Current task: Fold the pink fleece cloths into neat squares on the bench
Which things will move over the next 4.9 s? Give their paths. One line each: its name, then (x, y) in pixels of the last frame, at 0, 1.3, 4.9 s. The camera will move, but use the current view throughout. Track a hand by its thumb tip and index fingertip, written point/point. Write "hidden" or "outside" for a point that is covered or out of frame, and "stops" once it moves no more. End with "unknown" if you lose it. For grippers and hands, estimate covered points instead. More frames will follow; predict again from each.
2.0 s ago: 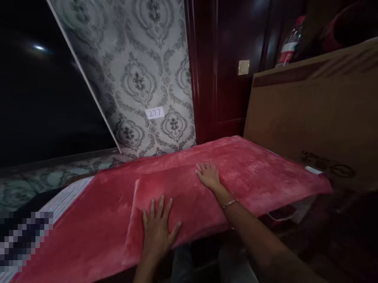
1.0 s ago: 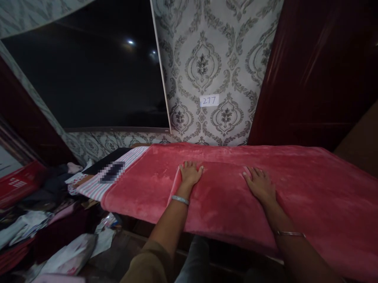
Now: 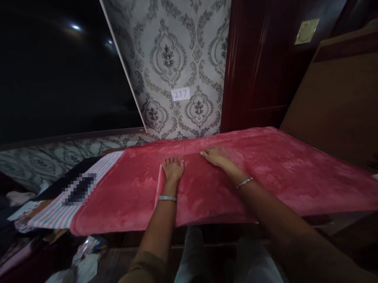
left hand: (182, 161)/(178, 158) (186, 165)/(184, 162) (156, 195)/(156, 188)

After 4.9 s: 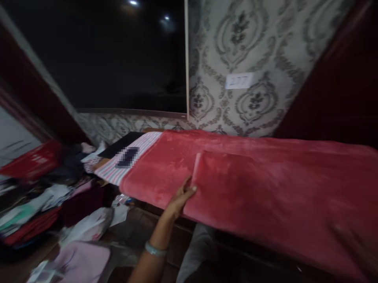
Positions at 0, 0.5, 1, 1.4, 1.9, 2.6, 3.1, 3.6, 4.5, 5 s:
folded pink fleece cloth: (245, 193) (255, 190) (240, 173) (239, 174) (245, 174) (245, 174) (245, 174) (245, 174) (245, 174) (265, 160)
left hand: (197, 186)/(192, 176) (204, 177)/(196, 159) (193, 163)/(192, 151) (189, 164)/(185, 156) (226, 202)/(229, 182) (223, 199)/(229, 182) (213, 180)/(213, 167) (207, 177)/(206, 165) (186, 182)/(199, 171) (188, 149)/(194, 137)

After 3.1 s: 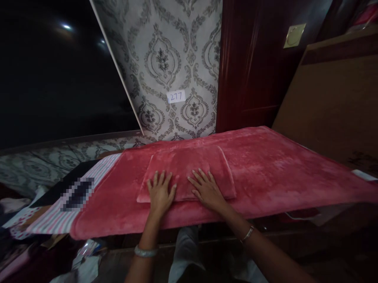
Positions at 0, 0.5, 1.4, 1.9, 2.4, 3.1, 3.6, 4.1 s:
folded pink fleece cloth: (185, 172) (185, 172) (185, 172) (190, 158) (200, 181) (201, 193) stops
left hand: (173, 186)/(172, 175) (168, 185)/(166, 175) (150, 198)/(161, 182) (138, 167)/(141, 155) (144, 140)/(149, 135) unknown
right hand: (193, 190)/(187, 179) (195, 192)/(189, 180) (226, 192)/(214, 181) (240, 154)/(229, 142) (229, 131)/(226, 126) (204, 175)/(201, 165) stops

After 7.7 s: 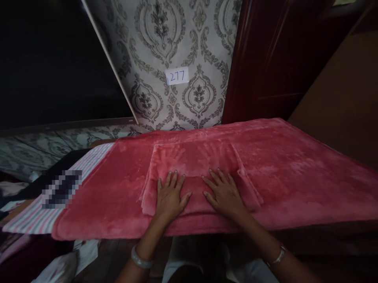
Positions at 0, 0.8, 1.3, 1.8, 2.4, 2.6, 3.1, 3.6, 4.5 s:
folded pink fleece cloth: (198, 175) (197, 177) (196, 176) (197, 175) (196, 178) (200, 181) (199, 181) (201, 181) (199, 189)
left hand: (188, 192)/(184, 176) (155, 179)/(153, 169) (148, 180)/(144, 175) (149, 183)/(148, 179) (152, 190)/(152, 190) (154, 199)/(153, 195) (157, 181)/(149, 173) (158, 185)/(150, 174) (138, 222)/(144, 210)
right hand: (204, 191)/(202, 177) (250, 176)/(248, 162) (247, 177)/(246, 169) (241, 179)/(242, 169) (243, 177)/(242, 167) (251, 176)/(247, 169) (256, 177)/(248, 172) (253, 176)/(248, 171) (195, 155)/(195, 142)

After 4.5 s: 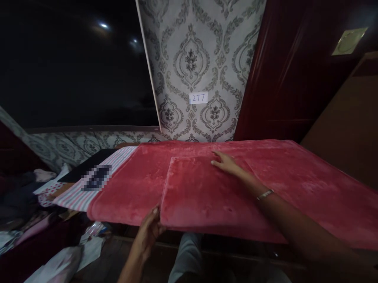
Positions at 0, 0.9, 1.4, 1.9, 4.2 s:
folded pink fleece cloth: (213, 191) (208, 192) (218, 185) (273, 164) hidden
left hand: (160, 209)/(163, 203) (168, 226)/(167, 220) (185, 210)/(186, 208) (220, 157)/(220, 151) unknown

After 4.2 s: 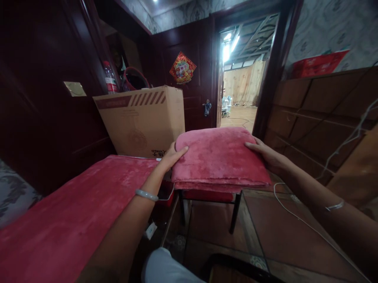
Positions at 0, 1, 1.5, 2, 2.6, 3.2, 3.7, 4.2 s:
left hand: (188, 147)/(182, 142) (190, 156)/(181, 142) (186, 158)/(176, 146) (158, 200)/(156, 185) outside outside outside outside
right hand: (243, 143)/(240, 137) (242, 153)/(244, 148) (243, 152)/(244, 147) unknown

